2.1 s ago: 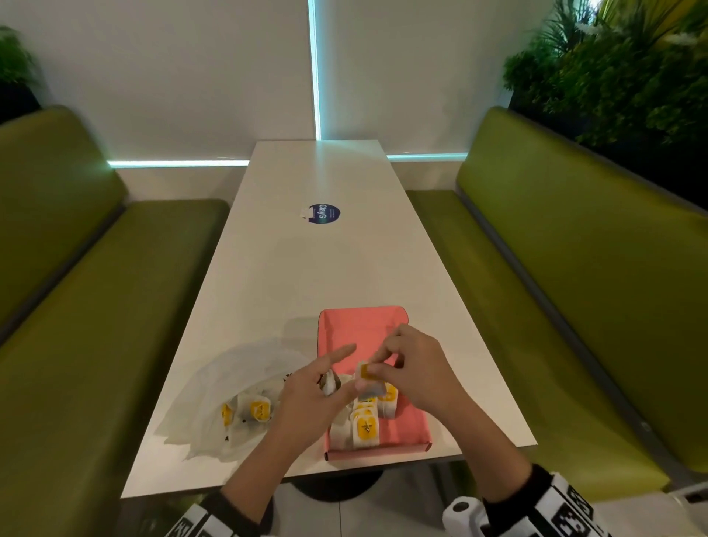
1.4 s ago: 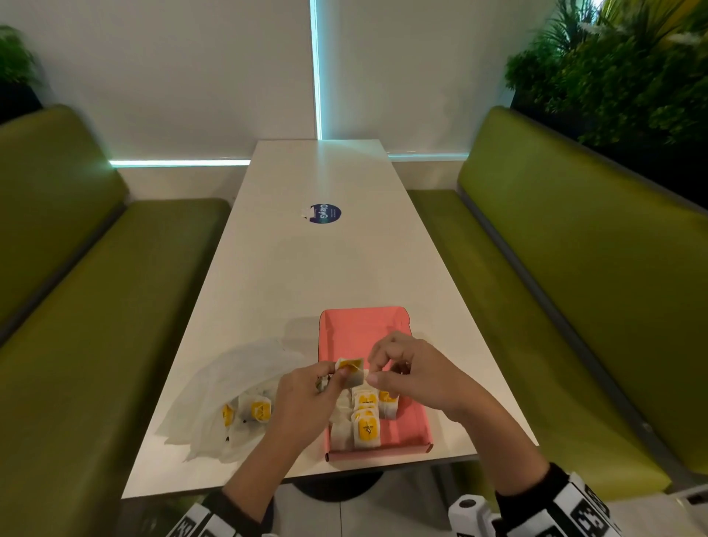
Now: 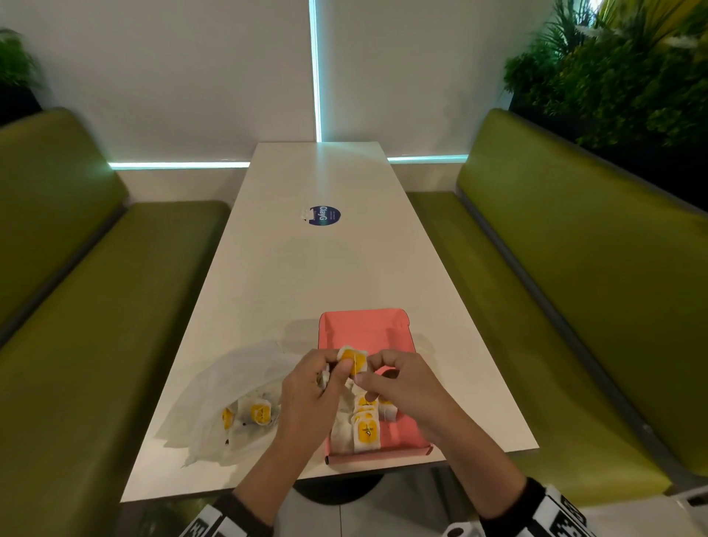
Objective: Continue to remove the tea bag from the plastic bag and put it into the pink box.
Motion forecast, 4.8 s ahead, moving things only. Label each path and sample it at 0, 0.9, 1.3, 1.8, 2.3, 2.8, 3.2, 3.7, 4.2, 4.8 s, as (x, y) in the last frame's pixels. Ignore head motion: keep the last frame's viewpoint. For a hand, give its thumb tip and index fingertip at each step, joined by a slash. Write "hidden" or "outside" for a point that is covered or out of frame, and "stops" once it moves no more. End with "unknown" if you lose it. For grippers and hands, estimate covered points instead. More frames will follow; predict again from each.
tea bag with yellow tag: (353, 362) (350, 365) (374, 376) (369, 372) (370, 370) (368, 371) (371, 378) (360, 363) (370, 376) (373, 383)
bunch of tea bags: (324, 376) (323, 377) (344, 390) (341, 390) (341, 389) (337, 388) (337, 393) (328, 383) (337, 394) (343, 401)
left hand: (350, 359)/(351, 363) (345, 359)/(346, 369) (369, 375)/(369, 382) (362, 371)/(366, 381) (364, 372)/(367, 381) (362, 373)/(361, 388) (367, 376)/(371, 394) (354, 366)/(357, 370) (377, 395)/(372, 390) (382, 411)/(379, 395)
right hand: (353, 373)/(359, 371) (374, 357)/(369, 341) (375, 355)/(368, 348) (378, 367)/(382, 371) (378, 370)/(371, 378) (370, 398)/(369, 397) (374, 377)/(365, 373) (362, 374)/(365, 369) (365, 403)/(372, 381) (377, 404)/(377, 387)

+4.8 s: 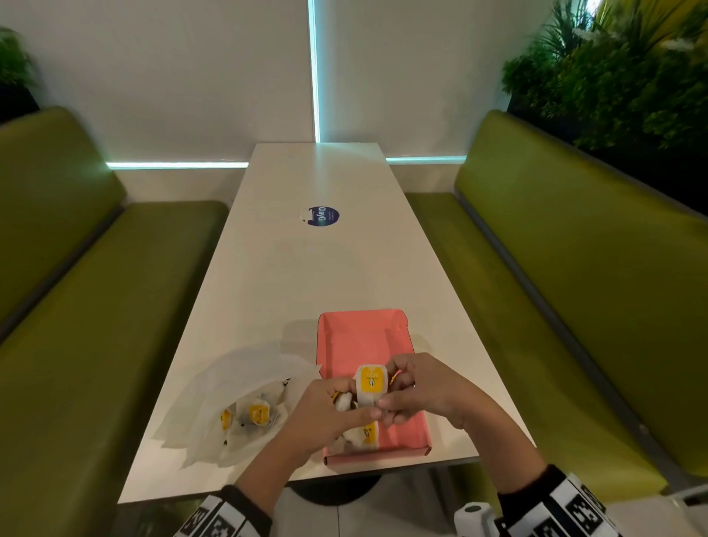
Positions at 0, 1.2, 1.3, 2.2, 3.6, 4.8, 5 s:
tea bag with yellow tag: (372, 383) (386, 406) (384, 404) (380, 405) (384, 412) stops
tea bag with yellow tag: hidden hidden hidden hidden hidden (365, 410) (366, 392)
bunch of tea bags: (342, 401) hidden hidden hidden (321, 424) (316, 421) (321, 411)
left hand: (381, 411)/(378, 395) (338, 417)/(328, 380) (342, 419)/(329, 380) (335, 431)/(324, 395) (332, 378)/(333, 386) (333, 369)/(329, 399) (338, 376)/(346, 367)
right hand: (376, 404)/(376, 387) (382, 396)/(394, 375) (383, 393)/(391, 374) (363, 414)/(383, 380) (391, 402)/(377, 388) (366, 397)/(373, 398) (371, 382)/(376, 382)

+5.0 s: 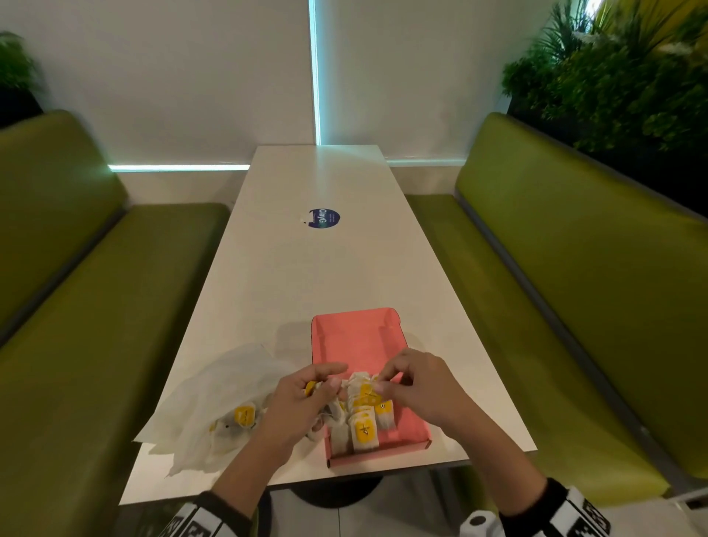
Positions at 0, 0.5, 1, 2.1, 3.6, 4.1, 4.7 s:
tea bag with yellow tag: (366, 393) (363, 386) (367, 369) (352, 370) (360, 378) (347, 363) (368, 360)
bunch of tea bags: (322, 412) (331, 394) (332, 404) hidden (326, 389) (335, 399) (337, 416)
left hand: (338, 378)/(347, 368) (363, 384)/(364, 394) (338, 357)/(357, 358) (347, 366)/(351, 379) (361, 380)/(366, 383) (340, 357)/(337, 387) (357, 365)/(362, 377)
right hand: (371, 383)/(376, 384) (371, 377)/(378, 363) (367, 384)/(354, 378) (349, 386)/(356, 366) (362, 374)/(359, 360) (362, 391)/(368, 379) (360, 384)/(367, 376)

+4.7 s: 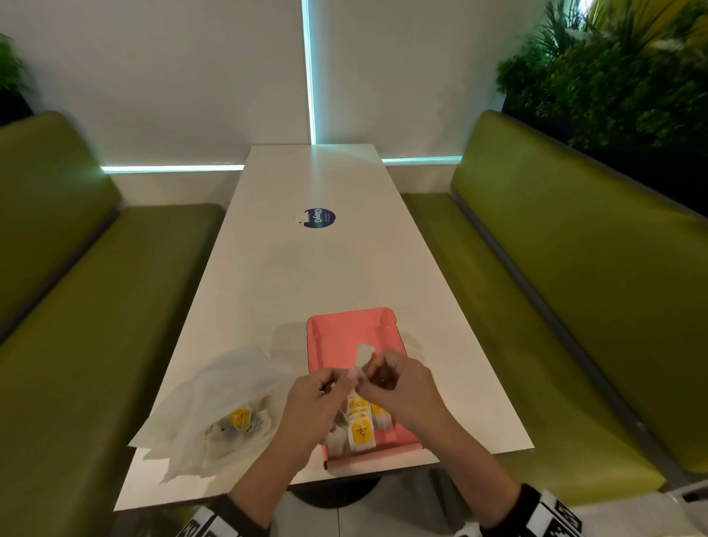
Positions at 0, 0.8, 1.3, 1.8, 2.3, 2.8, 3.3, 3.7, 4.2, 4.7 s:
tea bag with yellow tag: (363, 361) (369, 374) (392, 409) (382, 413) (382, 409) (378, 412) (381, 414) (376, 410) hidden hidden
bunch of tea bags: (333, 418) (336, 440) hidden hidden hidden hidden hidden hidden (316, 417) (315, 426)
left hand: (352, 366)/(358, 378) (362, 386)/(370, 398) (341, 425)/(322, 383) (342, 443)/(317, 387) (338, 443)/(318, 387) (340, 445)/(319, 390) (340, 445)/(317, 390) (343, 447)/(320, 394) (327, 369)/(336, 370) (335, 383)/(341, 389)
right hand: (356, 385)/(363, 377) (367, 367)/(369, 368) (386, 412)/(397, 405) (381, 399)/(384, 380) (377, 405)/(382, 379) (382, 408)/(381, 388) (378, 416)/(380, 413) (376, 406)/(376, 396) (336, 411)/(342, 399) (363, 383)/(364, 383)

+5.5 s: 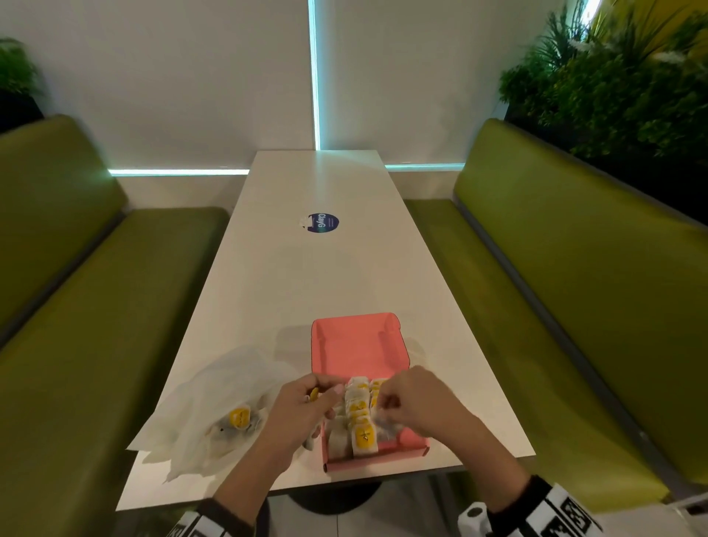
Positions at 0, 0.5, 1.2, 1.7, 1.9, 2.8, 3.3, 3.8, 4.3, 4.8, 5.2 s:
tea bag with yellow tag: (385, 422) (365, 444) (356, 442) (357, 397) (355, 395) (346, 385) (353, 380) (359, 381) stops
bunch of tea bags: (314, 415) (338, 413) (326, 401) (321, 398) (319, 397) (315, 387) (323, 385) (327, 387) (334, 394) (324, 385) (327, 387)
left hand: (339, 383)/(344, 383) (374, 418)/(376, 409) (360, 396)/(360, 377) (352, 390)/(353, 391) (350, 386)/(353, 389) (336, 377)/(339, 380) (347, 371)/(352, 374) (351, 376)/(353, 368) (360, 382)/(363, 368) (353, 368)/(348, 367) (348, 370)/(349, 370)
right hand: (378, 408)/(377, 405) (362, 416)/(363, 411) (359, 411)/(357, 407) (356, 406)/(368, 375) (360, 407)/(367, 393) (358, 407)/(363, 415) (342, 400)/(354, 388) (363, 380)/(360, 393) (365, 383)/(355, 361) (357, 390)/(361, 382) (361, 388)/(361, 373)

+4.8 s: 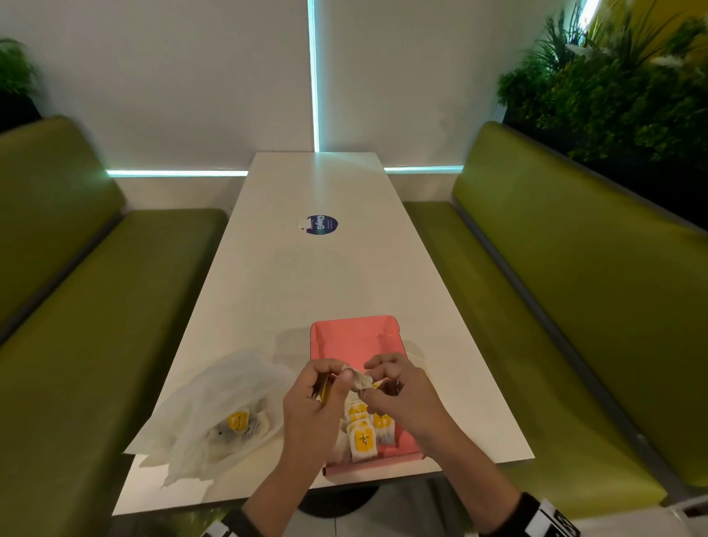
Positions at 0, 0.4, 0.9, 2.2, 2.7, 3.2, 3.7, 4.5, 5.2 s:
tea bag with yellow tag: (360, 381) (359, 379) (356, 379) (351, 373) (360, 369) (387, 370) (387, 435) (381, 424) (382, 430)
bunch of tea bags: (323, 389) (326, 391) (323, 390) (320, 386) (337, 393) (330, 405) hidden hidden hidden
left hand: (353, 371)/(347, 370) (347, 373)/(348, 373) (343, 370)/(345, 374) (335, 362)/(336, 366) (362, 377)/(364, 372) (354, 390)/(359, 384) (322, 436)/(313, 392) (321, 440)/(321, 407) (325, 441)/(317, 413)
right hand: (357, 393)/(360, 386) (360, 392)/(360, 376) (357, 384)/(366, 377) (360, 388)/(368, 385) (354, 396)/(354, 392) (388, 367)/(392, 368) (394, 435)/(389, 426) (368, 407)/(380, 388) (370, 417)/(374, 414)

